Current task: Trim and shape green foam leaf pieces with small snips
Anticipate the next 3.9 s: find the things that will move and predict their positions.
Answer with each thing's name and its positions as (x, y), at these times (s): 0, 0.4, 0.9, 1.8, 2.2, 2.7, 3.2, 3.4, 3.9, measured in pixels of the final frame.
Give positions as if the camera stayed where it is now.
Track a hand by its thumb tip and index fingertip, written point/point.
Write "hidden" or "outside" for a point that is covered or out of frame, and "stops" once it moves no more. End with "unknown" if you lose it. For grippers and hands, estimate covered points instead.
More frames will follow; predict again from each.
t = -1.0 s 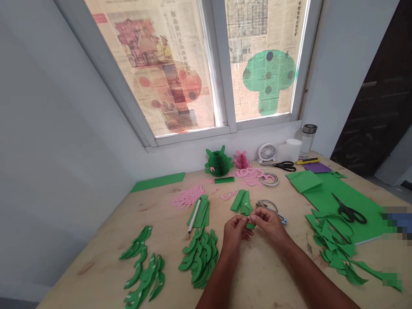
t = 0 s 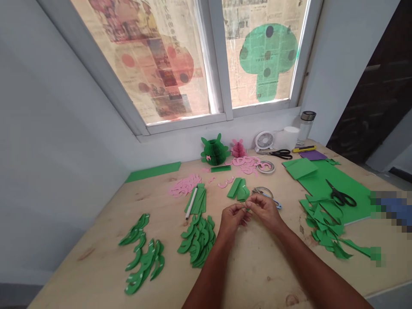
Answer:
curved green foam leaf piece: (248, 210) (244, 202) stops
left hand: (249, 208)/(248, 210) (242, 203)/(242, 201) (243, 203)/(243, 199) (244, 204)/(245, 201) (244, 204)/(245, 202) stops

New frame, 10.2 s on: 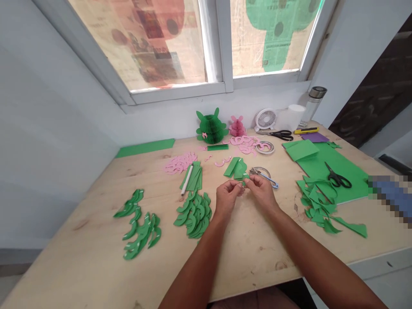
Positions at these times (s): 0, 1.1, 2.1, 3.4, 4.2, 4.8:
curved green foam leaf piece: (243, 181) (166, 217) (156, 234) hidden hidden hidden
green rectangular strip: (239, 168) (239, 168) (239, 168) (239, 168) (242, 177) (243, 187)
left hand: (243, 185)/(242, 187) (166, 222)/(168, 227) (161, 244)/(153, 225) (234, 190)/(234, 180) (239, 195)/(240, 186) (231, 191)/(231, 189)
right hand: (245, 180)/(245, 185) (244, 181)/(242, 184) (245, 182)/(244, 184) (250, 179)/(248, 184) (251, 174)/(248, 171) (248, 176)/(248, 173)

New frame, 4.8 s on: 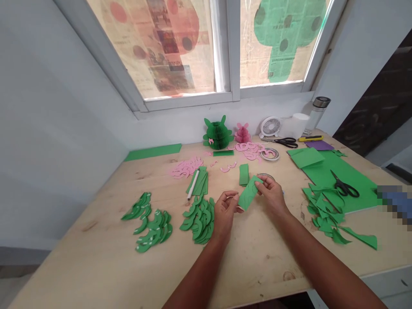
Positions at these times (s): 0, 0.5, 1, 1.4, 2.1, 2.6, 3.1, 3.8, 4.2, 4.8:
green rectangular strip: (249, 193) (246, 202) (243, 197) (245, 192) (248, 179) (251, 172) stops
curved green foam leaf piece: hidden hidden hidden hidden hidden hidden hidden (189, 211) (237, 212) (233, 227)
small blue-handled snips: (274, 188) (274, 188) (274, 188) (274, 188) (274, 188) (274, 188) (274, 188) (274, 188) (274, 188) (265, 180)
left hand: (239, 196)/(238, 194) (244, 201)/(240, 195) (239, 200)/(235, 193) (231, 199)/(233, 191) (237, 204)/(243, 197) (220, 198)/(224, 194) (190, 218)/(190, 214) (182, 213)/(185, 214) (227, 220)/(229, 222) (264, 209)/(263, 209)
right hand: (255, 182)/(255, 179) (247, 190)/(246, 184) (246, 194)/(244, 181) (249, 187)/(246, 174) (243, 187)/(239, 182) (243, 207)/(238, 203) (243, 205)/(239, 203) (244, 204)/(240, 202) (257, 193)/(251, 188) (265, 186)/(264, 180)

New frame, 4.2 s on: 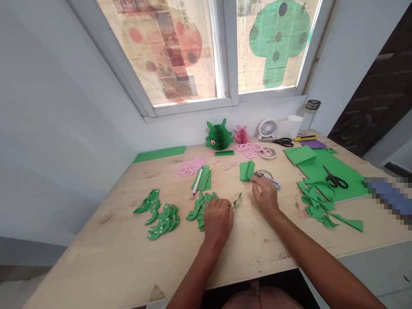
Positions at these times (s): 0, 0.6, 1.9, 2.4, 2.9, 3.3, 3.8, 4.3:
curved green foam leaf piece: (237, 201) (234, 215) hidden (242, 206) stops
thin white tape roll: (263, 177) (261, 177) (251, 175) (245, 173) (244, 173) (243, 176) stops
small blue-handled snips: (270, 181) (262, 175) (265, 171) (259, 175) stops
left hand: (229, 208)/(230, 210) (261, 199)/(261, 200) (252, 182)/(252, 184) (246, 181)/(247, 183) (245, 180)/(244, 183) (245, 181)/(244, 179) stops
right hand: (255, 185)/(250, 181) (263, 180)/(262, 175) (266, 169)/(260, 168) (256, 178)/(252, 176) (254, 181)/(250, 177) (254, 181)/(249, 179) (254, 180)/(248, 180) (256, 178)/(251, 185)

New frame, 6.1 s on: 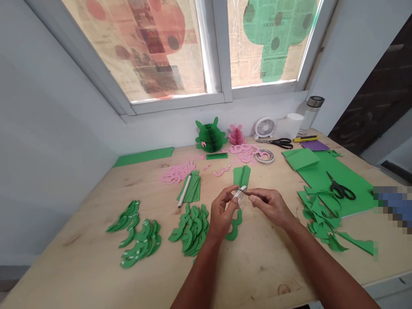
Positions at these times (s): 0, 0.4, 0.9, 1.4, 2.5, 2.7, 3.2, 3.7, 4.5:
thin white tape roll: (238, 196) (237, 199) (236, 209) (234, 204) (235, 200) (235, 200) (234, 200) (237, 201) (238, 201)
left hand: (238, 198)/(238, 188) (239, 199)/(242, 194) (237, 196)/(239, 200) (235, 195)/(237, 199) (236, 194)/(235, 200) (235, 194)/(235, 200) (235, 194)/(234, 198) (239, 196)/(238, 200) (239, 196)/(238, 200)

